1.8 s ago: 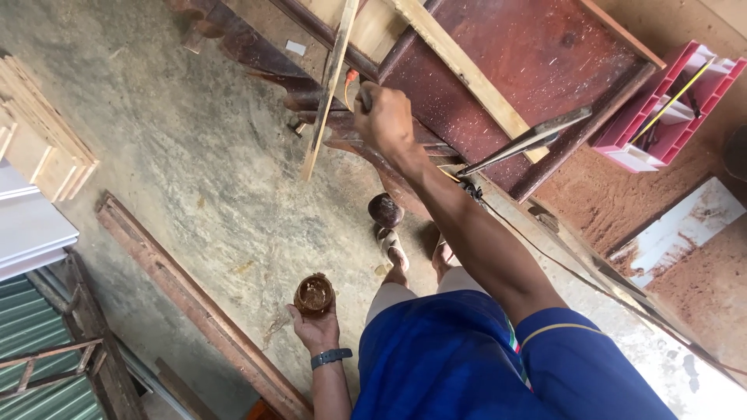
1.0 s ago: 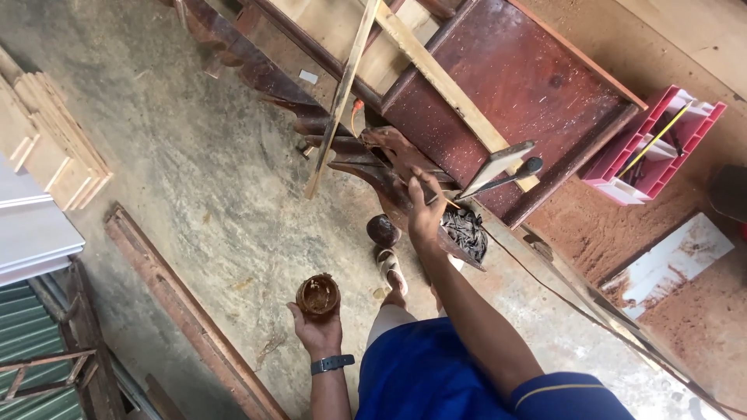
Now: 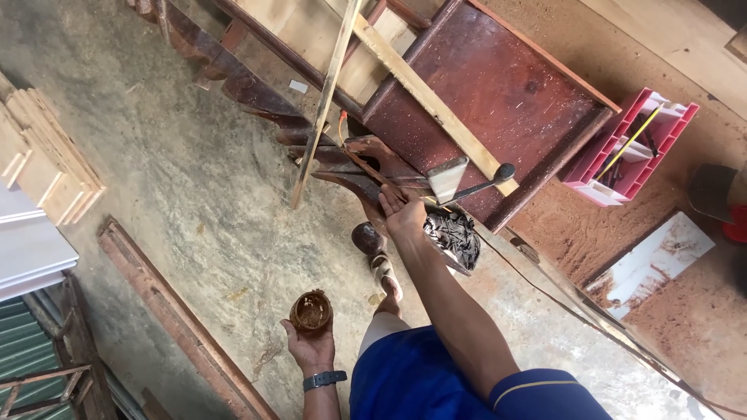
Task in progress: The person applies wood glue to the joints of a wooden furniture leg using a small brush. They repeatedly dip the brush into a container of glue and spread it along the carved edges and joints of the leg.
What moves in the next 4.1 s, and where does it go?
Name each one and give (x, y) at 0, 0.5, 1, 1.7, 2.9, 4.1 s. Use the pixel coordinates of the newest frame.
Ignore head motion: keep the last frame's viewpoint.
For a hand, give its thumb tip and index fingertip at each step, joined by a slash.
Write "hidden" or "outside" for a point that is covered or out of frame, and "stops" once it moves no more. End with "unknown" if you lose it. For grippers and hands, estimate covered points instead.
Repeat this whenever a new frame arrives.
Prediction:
brown glue jar: (310, 313) (309, 316) (309, 314) (315, 306) (307, 294) (281, 227)
wooden glue applicator stick: (379, 177) (387, 176) (378, 179) (377, 166) (391, 191) (263, 297)
left hand: (283, 320)/(299, 303) (282, 324)/(298, 306) (281, 322)/(298, 306) (287, 312)/(305, 295) (277, 297)/(294, 285) (258, 206)/(277, 202)
right hand: (403, 192)/(405, 188) (397, 186)/(401, 176) (390, 197)/(395, 185) (390, 188)/(388, 170) (400, 218)/(383, 193) (272, 309)/(264, 298)

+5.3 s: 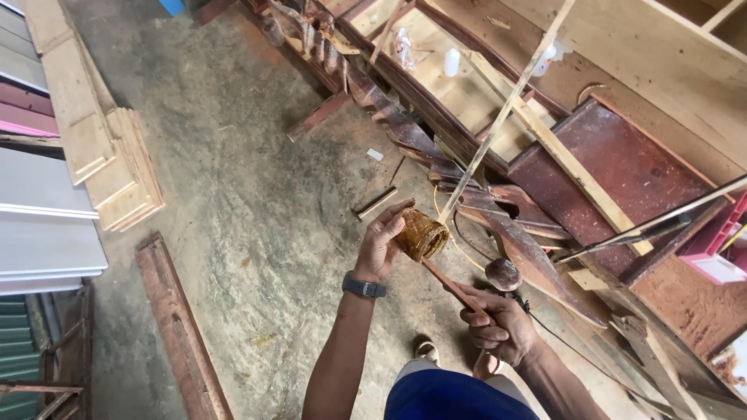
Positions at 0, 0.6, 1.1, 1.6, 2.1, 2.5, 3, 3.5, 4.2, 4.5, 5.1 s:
brown glue jar: (420, 234) (444, 238) (460, 263) (433, 322) (425, 341) (413, 359) (415, 365) (413, 374) (411, 379) stops
wooden glue applicator stick: (453, 288) (496, 290) (535, 252) (528, 231) (519, 184) (507, 189) (515, 184) (515, 198) (528, 194) (528, 198) (515, 190)
left hand: (402, 220)/(411, 203) (418, 220)/(433, 216) (436, 248)/(448, 251) (412, 316)/(418, 309) (406, 340)/(409, 335) (394, 359)/(398, 355) (397, 363)/(400, 360) (395, 373)/(399, 369) (394, 379)/(398, 376) stops
right hand: (471, 305)/(450, 286) (518, 316)/(497, 297) (553, 277)/(545, 263) (547, 239)/(532, 228) (513, 190)/(511, 184) (502, 192)/(498, 186) (521, 194)/(514, 190) (514, 205)/(506, 190) (531, 198)/(520, 189) (522, 199)/(516, 193) (512, 192)/(507, 188)

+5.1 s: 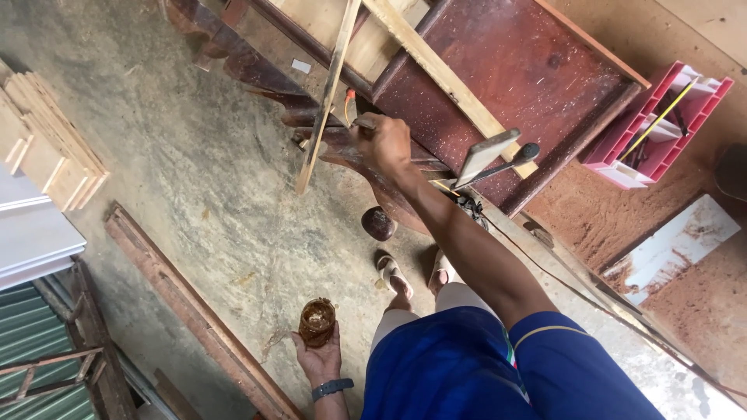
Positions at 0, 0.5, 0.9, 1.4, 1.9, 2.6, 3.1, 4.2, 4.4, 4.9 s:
brown glue jar: (316, 322) (321, 325) (321, 327) (324, 327) (323, 331) (321, 333) (329, 333) stops
wooden glue applicator stick: (363, 124) (377, 126) (363, 119) (370, 124) (368, 108) (365, 125) (373, 131) (367, 110) (372, 110) (385, 122)
left hand: (291, 332)/(307, 320) (296, 335)/(311, 324) (295, 339)/(311, 327) (299, 341)/(314, 328) (298, 344)/(314, 331) (296, 347)/(312, 333) (305, 346)/(320, 333) stops
right hand: (356, 129)/(355, 122) (371, 133)/(361, 126) (354, 127)/(357, 117) (359, 122)/(361, 129) (362, 115)/(362, 118) (356, 123)/(359, 124) (365, 127)/(364, 127) (363, 110)/(366, 112) (358, 112)/(370, 107) (380, 116)/(382, 126)

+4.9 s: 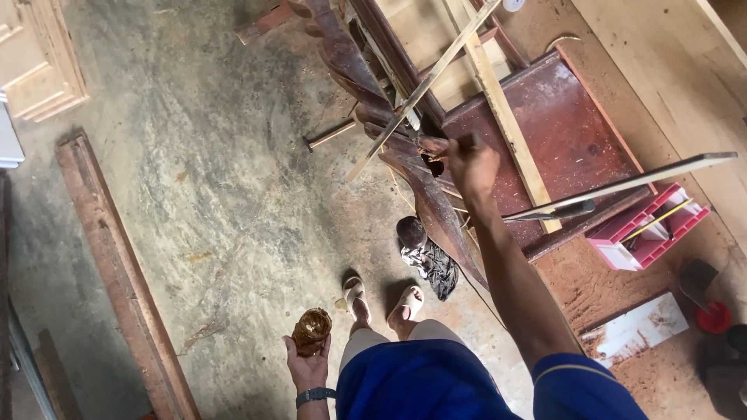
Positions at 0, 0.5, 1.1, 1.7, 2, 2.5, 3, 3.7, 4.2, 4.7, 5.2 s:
brown glue jar: (310, 331) (305, 332) (304, 294) (359, 229) (337, 219) (317, 211) (337, 212) (378, 209) (323, 193) (212, 105) (180, 15)
wooden glue applicator stick: (456, 147) (428, 120) (459, 151) (378, 265) (338, 270) (326, 271) (373, 274) (440, 269) (401, 243) (194, 155) (187, 87)
left hand: (284, 338)/(297, 330) (278, 340)/(293, 330) (278, 292)/(295, 281) (342, 197)/(369, 200) (321, 180)/(354, 184) (298, 180)/(331, 173) (328, 178)/(346, 170) (361, 180)/(374, 171) (294, 166)/(321, 154) (170, 84)/(199, 57) outside
right hand: (454, 141)/(452, 150) (431, 118)/(429, 128) (463, 137)/(458, 152) (372, 289)/(378, 276) (338, 293)/(338, 276) (322, 295)/(325, 280) (362, 295)/(367, 281) (432, 290)/(436, 277) (408, 261)/(406, 251) (196, 177)/(205, 167) (191, 91)/(189, 87)

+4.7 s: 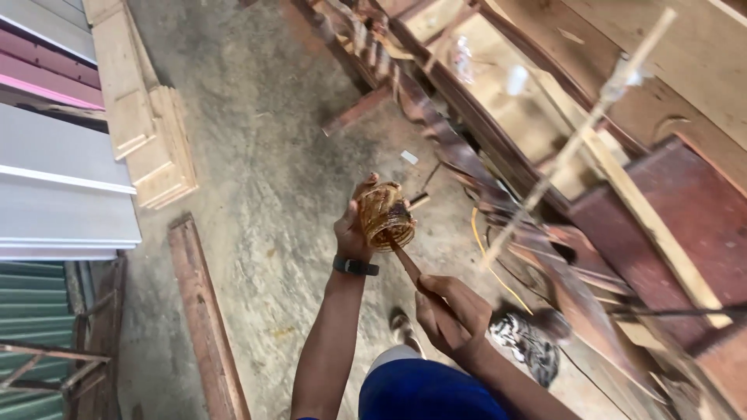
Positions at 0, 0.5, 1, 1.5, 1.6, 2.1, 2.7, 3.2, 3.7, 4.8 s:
brown glue jar: (385, 216) (356, 145) (348, 93) (361, 80) (358, 78) (320, 82) (310, 129) (313, 146) (316, 153) (318, 161)
wooden glue applicator stick: (414, 274) (380, 207) (391, 133) (412, 70) (406, 54) (401, 46) (381, 3) outside (399, 12) (410, 21)
left hand: (355, 202)/(375, 178) (329, 132)/(337, 114) (322, 89)/(332, 73) (336, 68)/(351, 76) (335, 65)/(349, 75) (301, 64)/(314, 76) (291, 117)/(297, 123) (294, 135)/(299, 146) (296, 141)/(303, 154) (298, 151)/(306, 163)
right hand: (419, 295)/(423, 284) (385, 211)/(380, 207) (407, 137)/(396, 134) (422, 72)/(416, 72) (417, 58)/(412, 60) (392, 45)/(397, 44) (382, 6)/(385, 13) outside/(383, 3) outside/(400, 3) (402, 13)/(402, 22)

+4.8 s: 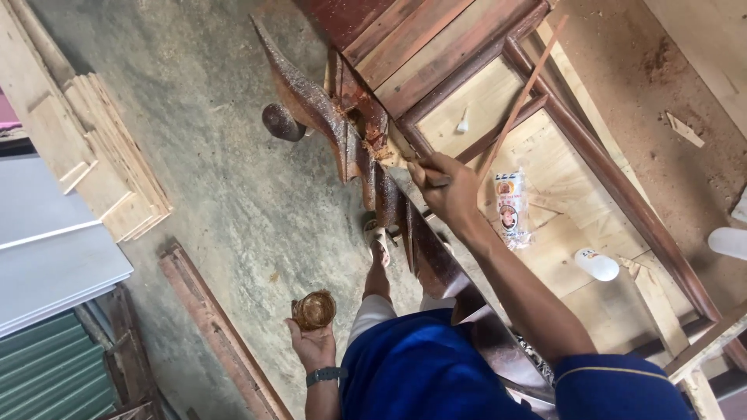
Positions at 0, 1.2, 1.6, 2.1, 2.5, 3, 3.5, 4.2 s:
brown glue jar: (313, 310) (314, 327) (311, 327) (316, 326) (313, 331) stops
wooden glue applicator stick: (427, 174) (391, 132) (367, 136) (382, 125) (359, 118) (344, 114) (355, 119) (395, 111)
left hand: (286, 320)/(298, 305) (287, 340)/(296, 321) (285, 339)/(291, 320) (290, 338)/(300, 319) (288, 343)/(296, 327) stops
right hand: (414, 162)/(413, 170) (392, 133)/(384, 142) (377, 145)/(362, 140) (385, 129)/(378, 131) (372, 125)/(367, 126) (364, 117)/(360, 130) (376, 129)/(369, 133) (383, 114)/(381, 112)

